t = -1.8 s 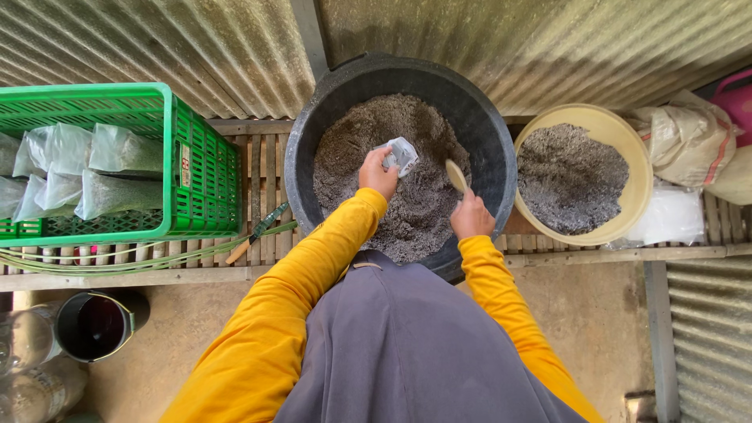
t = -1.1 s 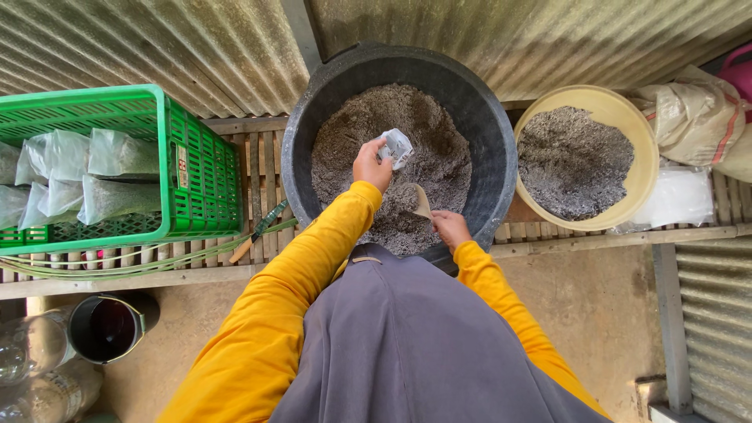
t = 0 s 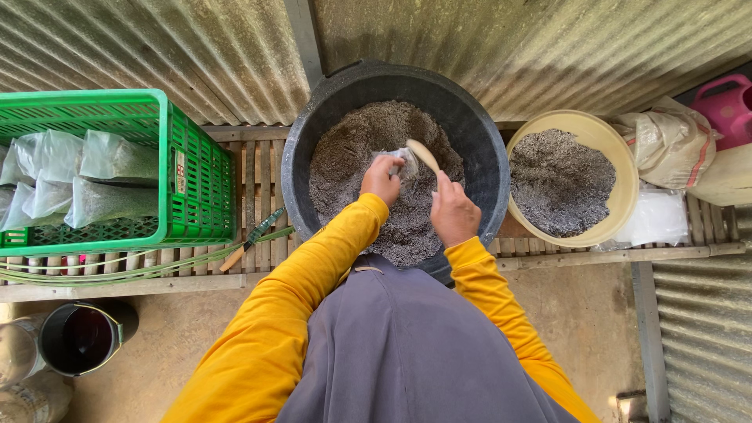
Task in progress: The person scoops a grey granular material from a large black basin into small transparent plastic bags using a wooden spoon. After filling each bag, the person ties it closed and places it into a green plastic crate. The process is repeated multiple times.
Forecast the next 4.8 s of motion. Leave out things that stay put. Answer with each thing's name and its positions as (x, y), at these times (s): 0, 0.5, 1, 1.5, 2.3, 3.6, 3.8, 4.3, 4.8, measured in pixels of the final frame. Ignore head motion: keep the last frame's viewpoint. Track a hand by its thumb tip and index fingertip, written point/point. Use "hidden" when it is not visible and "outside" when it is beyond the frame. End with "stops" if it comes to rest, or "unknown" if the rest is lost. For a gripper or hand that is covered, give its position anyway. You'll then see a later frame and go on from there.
wooden spoon: (427, 159) (426, 173) (458, 176) (424, 215) (416, 169) (425, 223) (436, 210) (416, 168) (408, 149)
left hand: (394, 175)/(398, 163) (394, 169)/(397, 160) (392, 168)/(396, 159) (384, 169)/(387, 161) (396, 169)/(395, 154) (386, 164)/(388, 147) (387, 168)/(391, 151) (393, 169)/(395, 152) (384, 166)/(384, 150)
right hand: (433, 194)/(441, 173) (440, 200)/(442, 180) (462, 197)/(467, 188) (433, 224)/(432, 219) (428, 191)/(429, 180) (439, 228)/(439, 226) (452, 217)/(452, 213) (429, 188)/(432, 179) (419, 186)/(426, 168)

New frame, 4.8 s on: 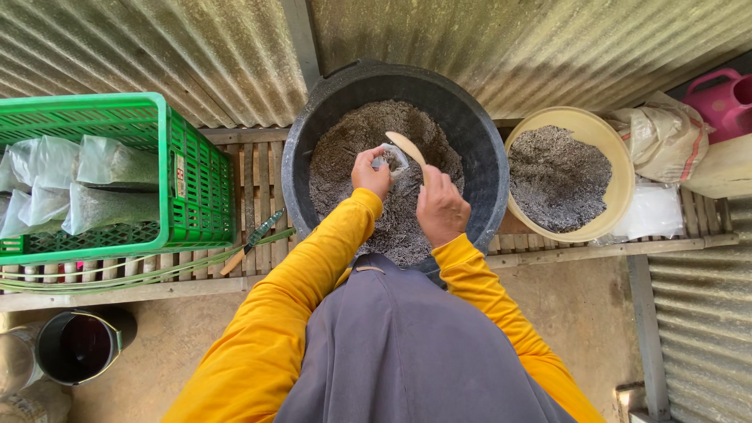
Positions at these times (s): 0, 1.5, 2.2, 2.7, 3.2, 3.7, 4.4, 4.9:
small transparent plastic bag: (392, 160) (402, 170) (402, 164) (407, 173) (401, 173) (400, 178) (398, 177) (398, 167)
wooden spoon: (410, 149) (430, 225) (436, 181) (411, 170) (419, 177) (448, 216) (408, 135) (441, 147)
left hand: (386, 166)/(386, 150) (386, 172)/(391, 161) (394, 174)/(400, 157) (401, 180)/(409, 160) (394, 181)/(400, 162) (389, 179)/(393, 160) (388, 174)/(392, 154) (391, 169)/(392, 148)
right hand: (422, 186)/(428, 168) (438, 233)/(439, 233) (459, 196)/(455, 195) (422, 171)/(426, 174) (437, 164)/(443, 160) (463, 211)/(472, 212) (414, 170)/(416, 172) (452, 163)/(453, 164)

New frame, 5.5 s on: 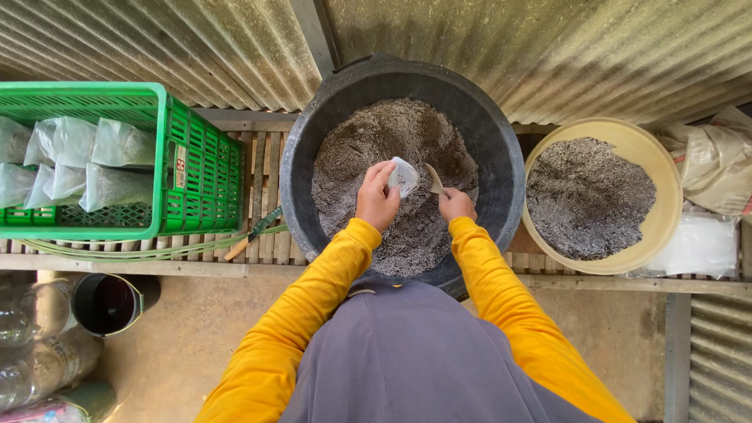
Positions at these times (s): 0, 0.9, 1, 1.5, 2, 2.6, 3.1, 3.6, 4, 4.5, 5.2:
small transparent plastic bag: (404, 177) (401, 181) (400, 181) (405, 179) (405, 182) (408, 190) (406, 194) (408, 194) (406, 191) (408, 193) (414, 193)
wooden spoon: (436, 182) (427, 184) (423, 188) (415, 190) (419, 238) (441, 244) (420, 254) (439, 248) (437, 206) (449, 215) (463, 228)
left hand: (394, 187)/(394, 163) (403, 194)/(399, 167) (405, 194)/(399, 167) (403, 188)/(397, 172) (400, 188)/(399, 175) (396, 191)/(407, 175) (398, 193)/(405, 176) (397, 190)/(406, 176) (398, 190)/(408, 172) (408, 195)/(418, 178) (401, 190)/(412, 179)
right hand: (442, 194)/(445, 188) (439, 217)/(443, 201) (430, 221)/(439, 202) (421, 229)/(429, 207) (436, 250)/(434, 241) (450, 256)/(453, 252) (428, 259)/(432, 261) (457, 258)/(458, 255) (457, 222)/(456, 213) (427, 184)/(429, 185) (482, 218)/(493, 217)

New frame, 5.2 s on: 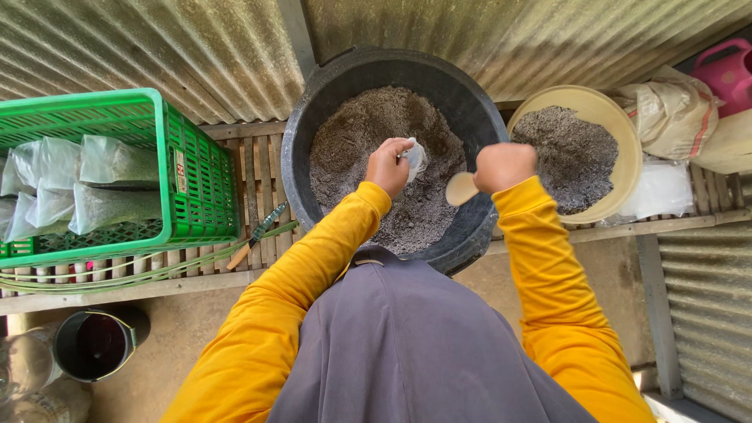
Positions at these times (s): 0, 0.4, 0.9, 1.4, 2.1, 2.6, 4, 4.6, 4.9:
wooden spoon: (463, 187) (443, 212) (429, 216) (446, 204) (418, 169) (413, 179) (420, 120) (413, 211) (421, 215)
left hand: (400, 158)/(409, 145) (395, 156)/(402, 142) (389, 162)/(394, 149) (391, 156)/(398, 145) (399, 158)/(405, 143) (402, 163)/(410, 150) (392, 154)/(397, 139) stops
right hand: (480, 174)/(490, 172) (452, 214)/(458, 214) (445, 221)/(444, 219) (466, 214)/(465, 210) (428, 182)/(433, 178) (423, 157)/(424, 157) (428, 151)/(430, 155) (429, 218)/(427, 215) (436, 221)/(434, 220)

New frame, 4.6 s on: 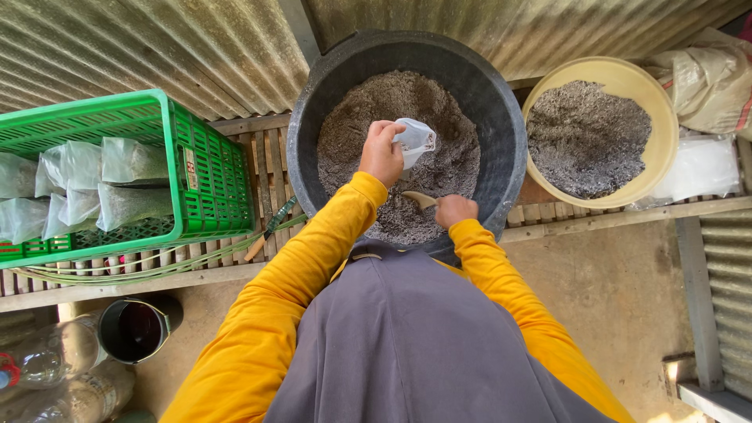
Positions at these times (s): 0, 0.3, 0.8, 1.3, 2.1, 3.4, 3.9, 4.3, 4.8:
wooden spoon: (423, 200) (430, 203) (468, 166) (432, 142) (429, 215) (440, 142) (424, 134) (460, 159) (429, 224)
right hand: (439, 207)/(437, 203) (446, 210)/(445, 209) (494, 190)/(489, 185) (447, 166)/(453, 154) (452, 222)/(447, 215) (459, 160)/(460, 152) (442, 163)/(447, 147) (472, 177)/(477, 168) (437, 230)/(435, 225)

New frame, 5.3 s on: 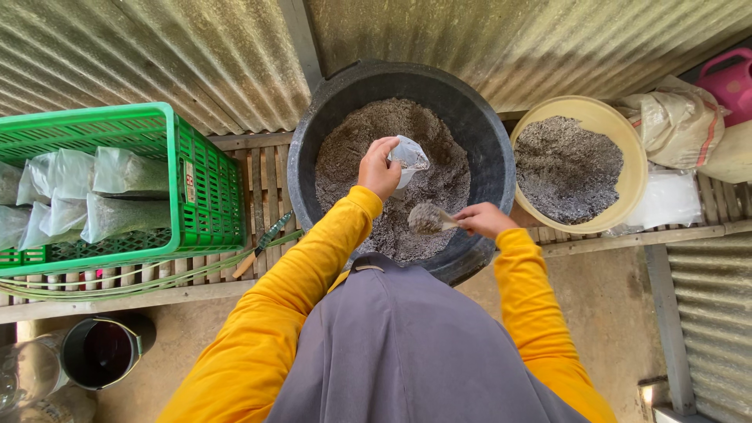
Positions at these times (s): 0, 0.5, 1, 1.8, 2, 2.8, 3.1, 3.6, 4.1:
wooden spoon: (437, 220) (433, 153) (413, 149) (440, 228) (421, 241) (430, 197) (432, 155) (448, 166) (462, 177)
right hand: (461, 224)/(453, 218) (456, 169)/(452, 156) (436, 170)/(435, 166) (452, 236)/(454, 234) (434, 250)/(437, 247) (460, 209)/(452, 204) (454, 168)/(450, 162) (421, 158)/(422, 159) (485, 173)/(495, 175)

